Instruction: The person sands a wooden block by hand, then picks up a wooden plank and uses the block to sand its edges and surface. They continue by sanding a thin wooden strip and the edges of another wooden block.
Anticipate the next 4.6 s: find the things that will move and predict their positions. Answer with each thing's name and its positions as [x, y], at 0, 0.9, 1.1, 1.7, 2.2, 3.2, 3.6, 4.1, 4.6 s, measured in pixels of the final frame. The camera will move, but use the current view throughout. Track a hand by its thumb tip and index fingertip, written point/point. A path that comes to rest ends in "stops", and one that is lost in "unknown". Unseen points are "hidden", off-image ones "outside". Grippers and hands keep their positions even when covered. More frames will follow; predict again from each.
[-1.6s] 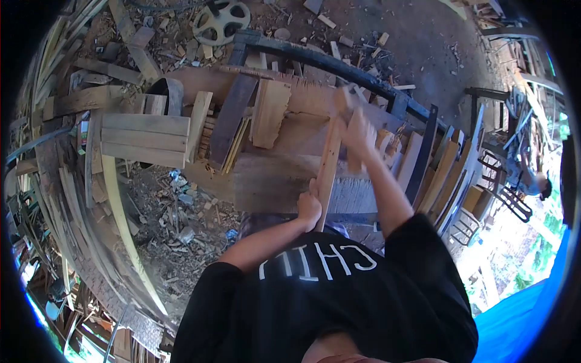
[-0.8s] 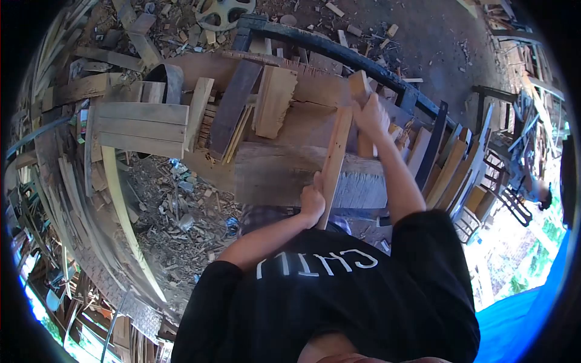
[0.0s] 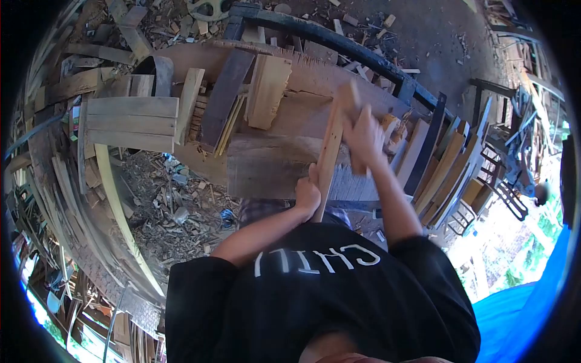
wooden sanding block with sandpaper: [354, 127] [355, 117] [352, 131] [349, 145] [391, 121] [382, 138] [376, 136] [362, 166] [395, 189]
narrow reddish wooden plank: [329, 159] [329, 158] [326, 158] [329, 159] [330, 159] [343, 150] [347, 156] [346, 199] [338, 144]
left hand: [313, 165]/[320, 188] [312, 164]/[320, 186] [313, 164]/[319, 185] [310, 164]/[320, 186] [324, 169]/[315, 185] [344, 176]/[324, 174] [344, 180]/[333, 166] [360, 176]/[358, 146] [339, 132]/[339, 142]
right hand: [345, 119]/[362, 117] [345, 106]/[362, 105] [340, 123]/[357, 117] [338, 139]/[356, 132] [392, 104]/[384, 106] [398, 128]/[373, 116] [388, 122]/[368, 116] [378, 139]/[360, 139] [407, 177]/[388, 173]

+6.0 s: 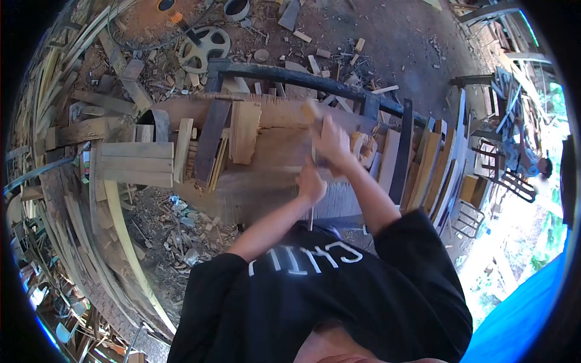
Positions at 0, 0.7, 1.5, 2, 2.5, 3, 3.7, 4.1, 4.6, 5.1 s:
wooden sanding block with sandpaper: [323, 138] [325, 130] [326, 146] [324, 130] [325, 119] [325, 111] [328, 112] [323, 140] [323, 150] [325, 149]
narrow reddish wooden plank: [312, 175] [314, 175] [317, 176] [315, 176] [315, 173] [314, 172] [314, 161] [312, 182] stops
left hand: [322, 173]/[313, 158] [320, 177]/[308, 155] [322, 172]/[311, 152] [322, 175]/[313, 154] [321, 174]/[311, 156] [317, 175]/[309, 154] [321, 162]/[310, 139] [319, 171]/[311, 160] [321, 168]/[317, 157] [324, 167]/[316, 154]
right hand: [312, 130]/[325, 123] [315, 123]/[328, 117] [315, 142]/[331, 134] [314, 126]/[328, 118] [314, 113]/[328, 107] [314, 108]/[329, 102] [317, 106]/[330, 101] [313, 134]/[328, 127] [312, 142]/[325, 131] [315, 145]/[328, 136]

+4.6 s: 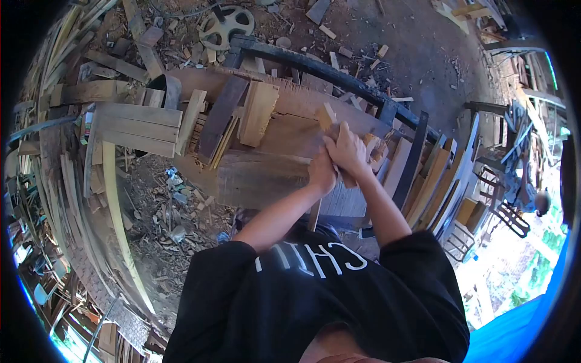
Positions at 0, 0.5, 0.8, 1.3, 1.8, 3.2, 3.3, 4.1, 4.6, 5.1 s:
wooden sanding block with sandpaper: [337, 145] [339, 145] [338, 127] [340, 142] [338, 142] [341, 117] [341, 122] [338, 117] [341, 134] [341, 146]
narrow reddish wooden plank: [321, 176] [323, 175] [322, 174] [323, 173] [323, 174] [322, 162] [322, 165] [321, 168] [321, 172] [321, 175]
right hand: [327, 135]/[342, 126] [330, 139]/[344, 132] [329, 119]/[344, 113] [330, 133]/[346, 129] [328, 135]/[343, 130] [331, 109]/[347, 104] [329, 116]/[345, 110] [328, 111]/[342, 105] [331, 126]/[346, 120] [331, 135]/[347, 129]

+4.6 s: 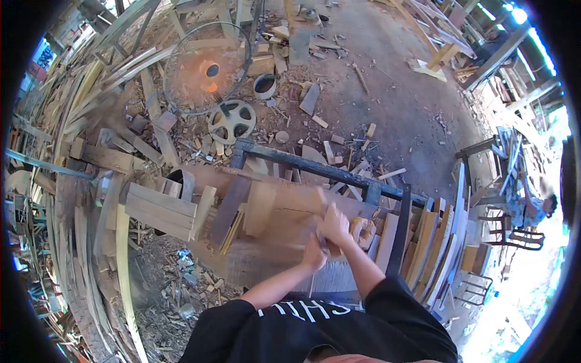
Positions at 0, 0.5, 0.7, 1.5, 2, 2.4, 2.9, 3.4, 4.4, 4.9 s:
wooden sanding block with sandpaper: [328, 222] [328, 232] [326, 209] [325, 220] [326, 208] [327, 209] [327, 207] [327, 212] [328, 226] [323, 213]
right hand: [318, 217]/[331, 210] [319, 224]/[333, 217] [316, 205]/[328, 198] [316, 217]/[328, 210] [316, 205]/[328, 199] [317, 206]/[329, 199] [318, 201]/[331, 195] [320, 208]/[332, 202] [319, 224]/[331, 216] [316, 208]/[327, 201]

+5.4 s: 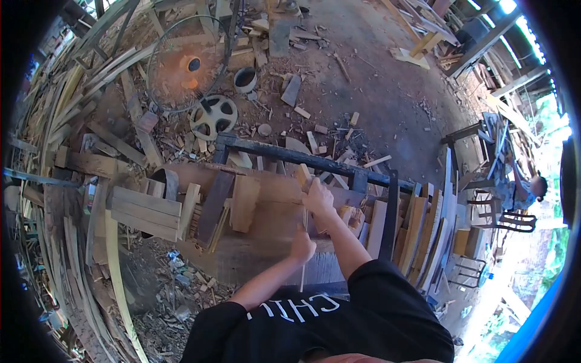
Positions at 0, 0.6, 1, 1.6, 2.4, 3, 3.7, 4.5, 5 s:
wooden sanding block with sandpaper: [311, 198] [316, 223] [315, 218] [312, 202] [315, 214] [309, 197] [308, 209] [311, 212] [307, 197]
right hand: [303, 194]/[315, 185] [306, 217]/[317, 208] [307, 213]/[317, 205] [302, 200]/[313, 192] [303, 208]/[315, 200] [302, 194]/[311, 186] [299, 207]/[310, 197] [303, 208]/[314, 199] [298, 197]/[309, 187]

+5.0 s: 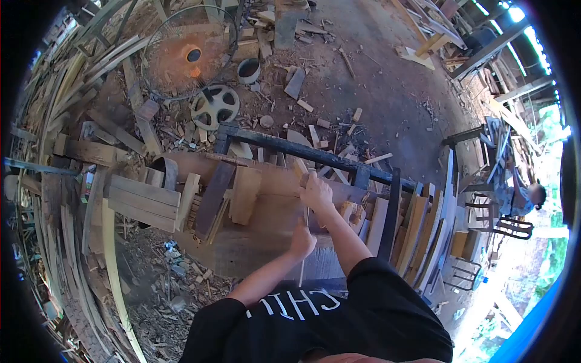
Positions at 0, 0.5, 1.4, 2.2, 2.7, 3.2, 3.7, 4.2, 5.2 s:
wooden sanding block with sandpaper: [310, 191] [311, 202] [313, 212] [312, 213] [315, 214] [315, 191] [315, 187] [317, 207] [352, 225]
narrow reddish wooden plank: [304, 243] [304, 245] [304, 244] [303, 244] [305, 245] [304, 241] [304, 239] [304, 242] [298, 228]
left hand: [310, 235]/[307, 223] [313, 232]/[308, 219] [312, 231]/[310, 217] [316, 230]/[313, 215] [312, 229]/[312, 220] [308, 233]/[307, 222] [309, 233]/[305, 223] [311, 230]/[309, 219] [306, 221]/[297, 208]
right hand: [300, 190]/[312, 181] [301, 195]/[314, 188] [304, 208]/[315, 199] [303, 209]/[315, 200] [305, 211]/[317, 201] [304, 185]/[317, 177] [305, 182]/[318, 174] [309, 200]/[321, 192] [350, 212]/[347, 212]

